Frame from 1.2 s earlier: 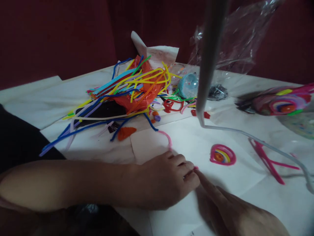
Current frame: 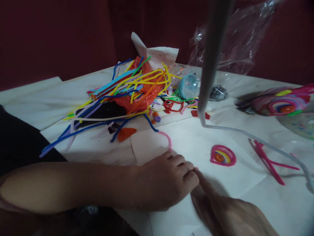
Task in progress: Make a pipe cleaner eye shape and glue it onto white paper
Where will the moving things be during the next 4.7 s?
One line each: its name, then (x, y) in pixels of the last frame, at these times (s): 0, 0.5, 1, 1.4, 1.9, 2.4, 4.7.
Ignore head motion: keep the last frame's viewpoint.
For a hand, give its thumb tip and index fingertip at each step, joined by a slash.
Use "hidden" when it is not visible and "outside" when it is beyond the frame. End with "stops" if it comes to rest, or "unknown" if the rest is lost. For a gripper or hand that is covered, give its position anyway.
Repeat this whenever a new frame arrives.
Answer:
pink multicolored pipe cleaner eye: (195, 170) (195, 170) (195, 171) (183, 178) (184, 179) (183, 180) (179, 176)
left hand: (188, 187)/(192, 178) (187, 189)/(193, 177) (187, 188)/(191, 178) (183, 201)/(182, 160) outside/(181, 175) outside/(174, 171) (170, 200)/(164, 161)
right hand: (203, 194)/(193, 172) (204, 201)/(192, 172) (202, 194)/(192, 172) (202, 196)/(192, 172) (202, 198)/(192, 174) (209, 204)/(196, 171) (205, 181)/(196, 170)

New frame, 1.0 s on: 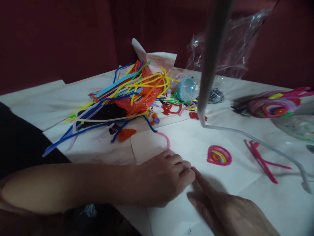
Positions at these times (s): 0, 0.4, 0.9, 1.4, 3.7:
pink multicolored pipe cleaner eye: (191, 169) (180, 176) (181, 177) (180, 178) (176, 174)
left hand: (184, 186)/(189, 177) (180, 198)/(180, 159) outside/(178, 174) (168, 235)/(172, 170) (168, 197)/(163, 160)
right hand: (198, 191)/(189, 170) (198, 193)/(189, 171) (198, 194)/(190, 173) (204, 200)/(193, 169) (201, 179)/(193, 169)

